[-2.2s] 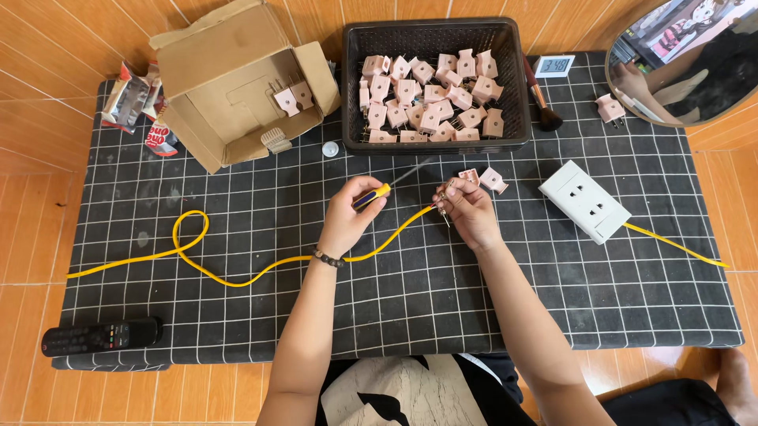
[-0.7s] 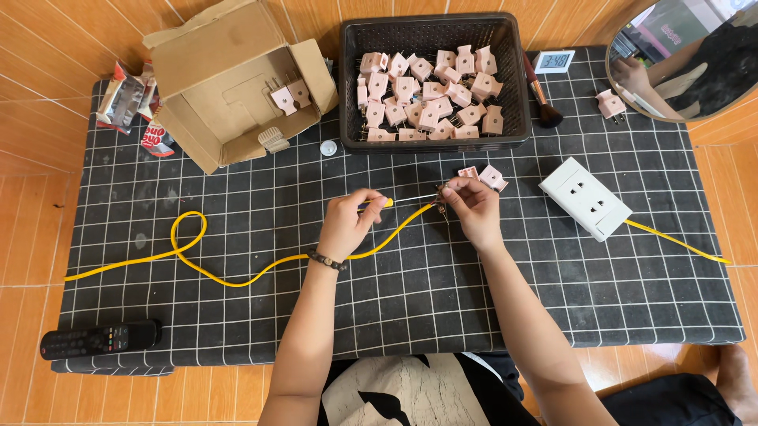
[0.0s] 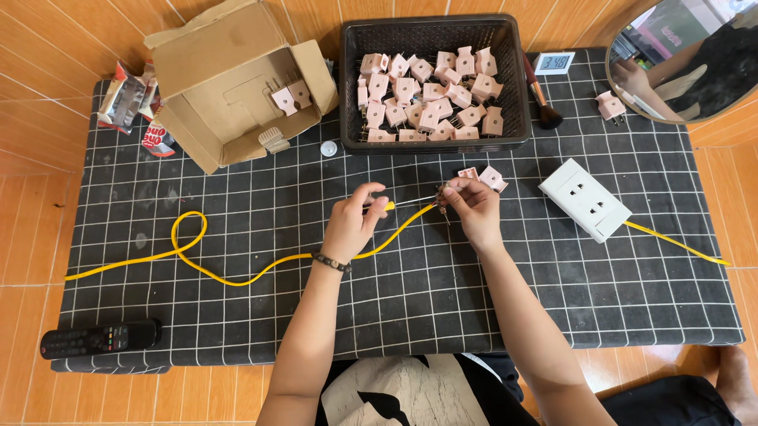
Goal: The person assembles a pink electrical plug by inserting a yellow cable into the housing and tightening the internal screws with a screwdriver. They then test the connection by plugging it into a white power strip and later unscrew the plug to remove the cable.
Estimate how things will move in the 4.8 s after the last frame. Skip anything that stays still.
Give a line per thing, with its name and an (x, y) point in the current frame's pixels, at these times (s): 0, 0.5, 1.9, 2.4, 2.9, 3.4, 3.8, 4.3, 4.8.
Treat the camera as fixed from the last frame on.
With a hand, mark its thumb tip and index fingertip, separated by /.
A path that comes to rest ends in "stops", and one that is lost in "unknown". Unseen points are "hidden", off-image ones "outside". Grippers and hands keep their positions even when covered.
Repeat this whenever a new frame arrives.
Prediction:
yellow and black screwdriver: (391, 205) (389, 201) (370, 198) stops
left hand: (386, 199)/(385, 189) (391, 202)/(393, 191) (422, 224)/(422, 212) (415, 216)/(416, 205) stops
right hand: (443, 185)/(445, 181) (444, 185)/(446, 184) (448, 185)/(445, 184) (441, 188)/(433, 189) (446, 181)/(439, 175) (473, 182)/(504, 159) (475, 188)/(493, 164) (469, 192)/(490, 171) (482, 179)/(491, 171)

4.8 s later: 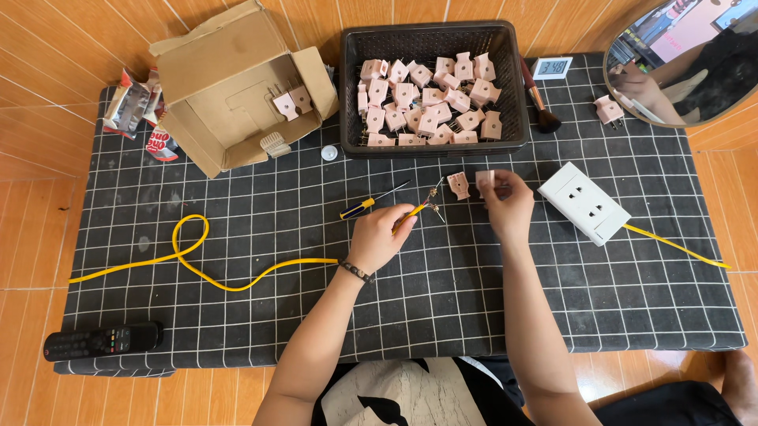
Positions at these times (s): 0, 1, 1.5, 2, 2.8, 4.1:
pink plug housing half: (484, 181) (479, 181) (443, 196) (439, 198) (444, 197) (419, 221)
right hand: (481, 183)/(490, 175) (472, 181)/(480, 178) (428, 205)/(429, 184) (425, 219)/(425, 187) (427, 207)/(425, 188) (409, 223)/(408, 236)

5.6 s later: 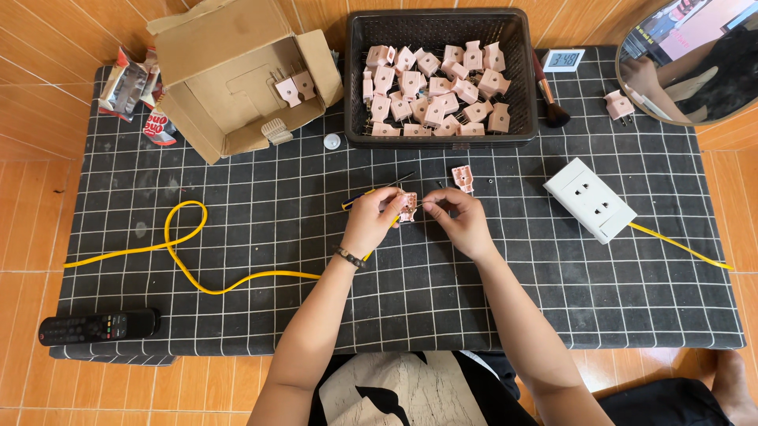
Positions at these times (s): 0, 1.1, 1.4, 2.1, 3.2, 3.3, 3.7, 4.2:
yellow cable: (223, 291) (223, 292) (224, 293) (226, 292) (245, 290) stops
pink plug housing half: (407, 207) (416, 224) (409, 204) (408, 198) stops
left hand: (410, 192)/(409, 188) (418, 209)/(418, 205) (406, 192)/(408, 189) stops
right hand: (420, 201)/(421, 198) (422, 200)/(418, 196) (408, 209)/(404, 199) (393, 224)/(401, 202) (396, 214)/(397, 204) (396, 215)/(397, 203) (398, 218)/(409, 202) (401, 211)/(394, 205)

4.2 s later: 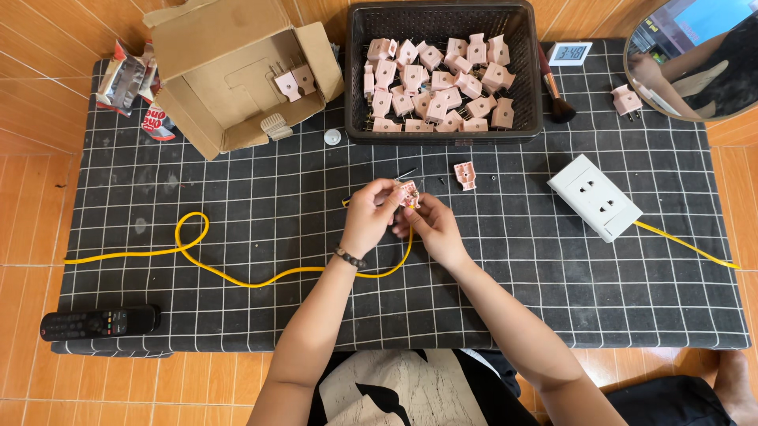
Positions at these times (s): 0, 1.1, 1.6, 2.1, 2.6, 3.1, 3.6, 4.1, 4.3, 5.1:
pink plug housing half: (407, 194) (411, 192) (416, 195) (418, 197) (407, 207) (405, 212) (405, 212) (409, 211) (406, 208) (403, 208)
left hand: (405, 187)/(406, 181) (406, 183)/(407, 178) (412, 186)/(410, 183) (415, 186)/(414, 185) (407, 191)/(410, 173) (410, 194)/(413, 191) (402, 201)/(408, 196) (403, 206)/(409, 204) (400, 200)/(404, 200) (394, 197)/(401, 195)
right hand: (402, 207)/(396, 201) (410, 197)/(399, 202) (411, 199)/(405, 207) (413, 197)/(409, 209) (402, 210)/(406, 229) (396, 213)/(401, 232) stops

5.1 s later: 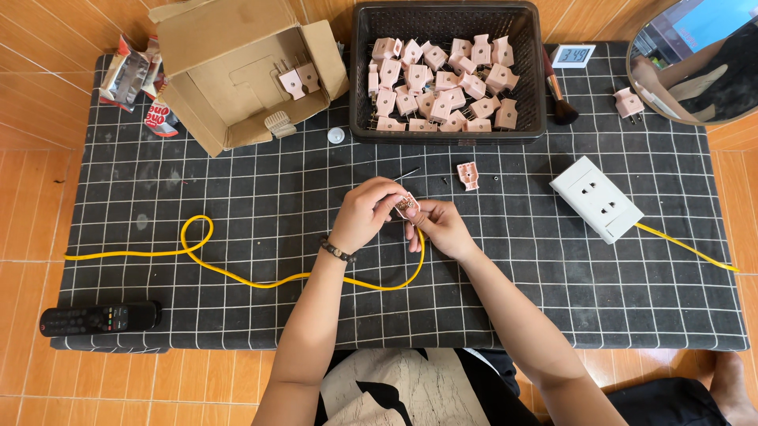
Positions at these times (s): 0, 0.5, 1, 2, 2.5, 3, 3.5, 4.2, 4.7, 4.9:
right hand: (407, 209)/(405, 224) (408, 208)/(406, 223) (407, 209)/(403, 225) (401, 222)/(401, 232) (401, 220)/(397, 217) (400, 219)/(397, 214) (400, 225)/(395, 214) stops

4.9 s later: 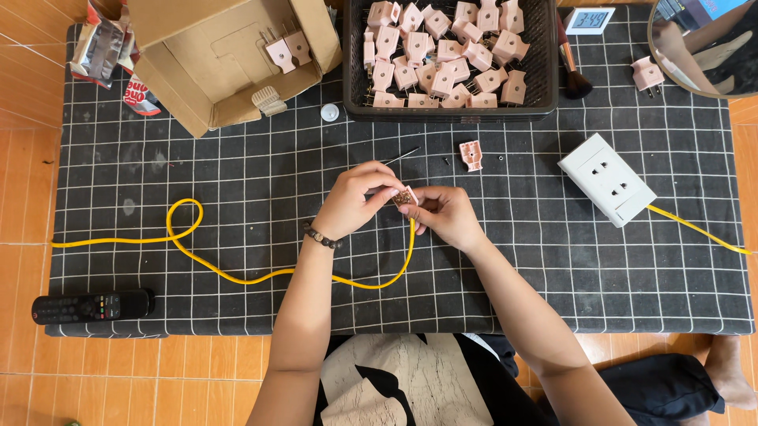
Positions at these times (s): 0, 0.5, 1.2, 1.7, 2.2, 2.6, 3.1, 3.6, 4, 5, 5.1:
pink plug housing half: (404, 199) (405, 197) (404, 198) (410, 198) (410, 198) (417, 195) (426, 175) (426, 174) (429, 175) (424, 187) (423, 187)
left hand: (394, 187)/(402, 187) (397, 187)/(404, 186) (398, 183)/(403, 184) (405, 186)/(413, 180) (415, 176)/(418, 172) (417, 175)/(418, 162) (432, 190)/(433, 191) (426, 184)/(429, 189) (429, 184)/(436, 190) (419, 181)/(421, 162) (419, 180)/(421, 161)
right hand: (400, 211)/(401, 201) (404, 200)/(404, 199) (396, 214)/(397, 196) (410, 194)/(408, 200) (406, 197)/(407, 201) (418, 182)/(411, 189) (432, 168)/(423, 171) (431, 166)/(414, 180) (427, 166)/(414, 174) (422, 176)/(409, 187) (421, 176)/(409, 187)

